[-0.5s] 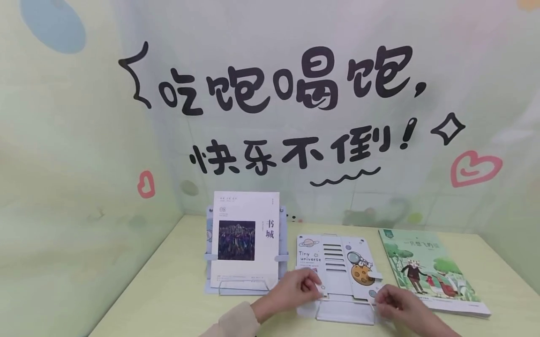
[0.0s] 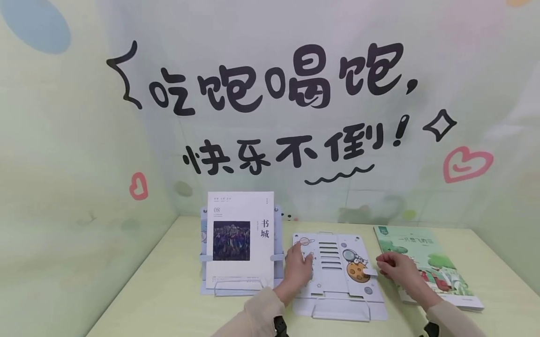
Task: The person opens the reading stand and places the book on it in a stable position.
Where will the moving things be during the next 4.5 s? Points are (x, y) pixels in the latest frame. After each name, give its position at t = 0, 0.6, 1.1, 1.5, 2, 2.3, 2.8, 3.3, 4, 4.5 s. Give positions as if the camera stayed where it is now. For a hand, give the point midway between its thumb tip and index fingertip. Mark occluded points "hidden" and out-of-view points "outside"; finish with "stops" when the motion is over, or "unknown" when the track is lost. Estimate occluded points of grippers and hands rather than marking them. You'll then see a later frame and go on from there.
white astronaut-print reading stand: (333, 268) (333, 267) (335, 264) (338, 260) (342, 257) (343, 257) (345, 259) (344, 261) (347, 267) (344, 276)
left hand: (296, 247) (289, 251) (293, 246) (295, 239) (296, 235) (296, 236) (294, 239) (332, 218) (354, 229) (352, 238)
right hand: (370, 262) (363, 261) (365, 259) (371, 256) (377, 257) (379, 259) (382, 262) (381, 268) (387, 278) (391, 264)

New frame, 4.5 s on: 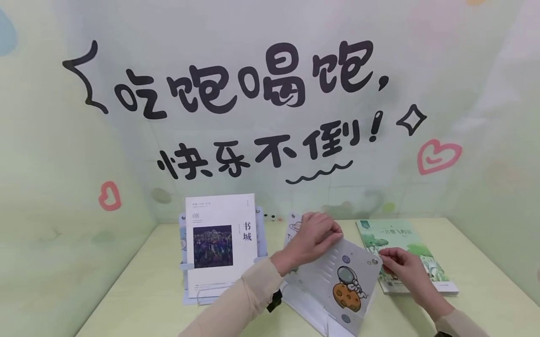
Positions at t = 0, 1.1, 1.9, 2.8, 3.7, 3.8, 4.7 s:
white astronaut-print reading stand: (327, 273) (317, 283) (311, 277) (305, 273) (311, 274) stops
left hand: (333, 235) (317, 250) (305, 234) (303, 232) (318, 234) (318, 234) (327, 238)
right hand: (372, 257) (360, 259) (376, 261) (336, 283) (334, 293) stops

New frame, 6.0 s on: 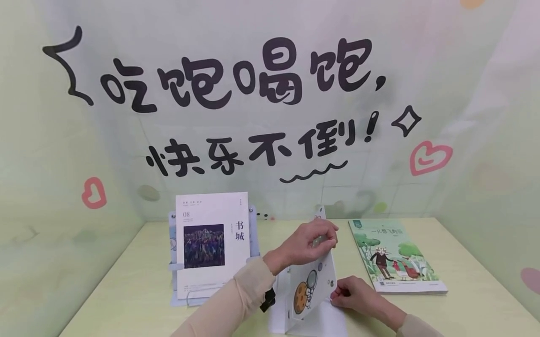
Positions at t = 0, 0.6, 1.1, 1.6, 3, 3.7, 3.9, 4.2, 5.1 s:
white astronaut-print reading stand: (308, 277) (310, 274) (311, 273) (316, 262) (317, 246) stops
left hand: (326, 244) (300, 214) (301, 223) (282, 221) (267, 241) (288, 242) (317, 254) (352, 272) (364, 278)
right hand: (325, 301) (311, 314) (298, 301) (338, 288) (346, 242) (390, 245) (412, 251) (425, 258) (421, 268)

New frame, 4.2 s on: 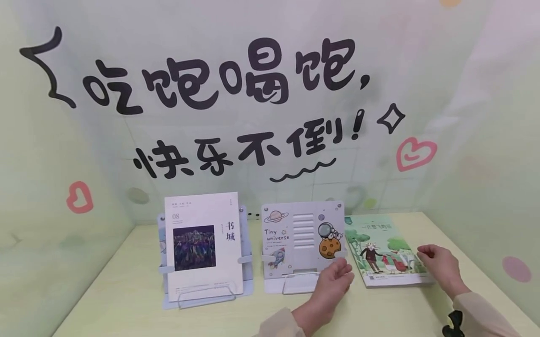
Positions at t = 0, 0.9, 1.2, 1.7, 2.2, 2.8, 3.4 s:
green illustrated book: (383, 248) (383, 248) (383, 249) (389, 251) (392, 231) (328, 199) (304, 211)
left hand: (342, 267) (354, 273) (358, 272) (373, 275) (358, 260) (288, 224) (266, 231)
right hand: (411, 251) (408, 261) (410, 261) (410, 265) (407, 249) (351, 219) (329, 226)

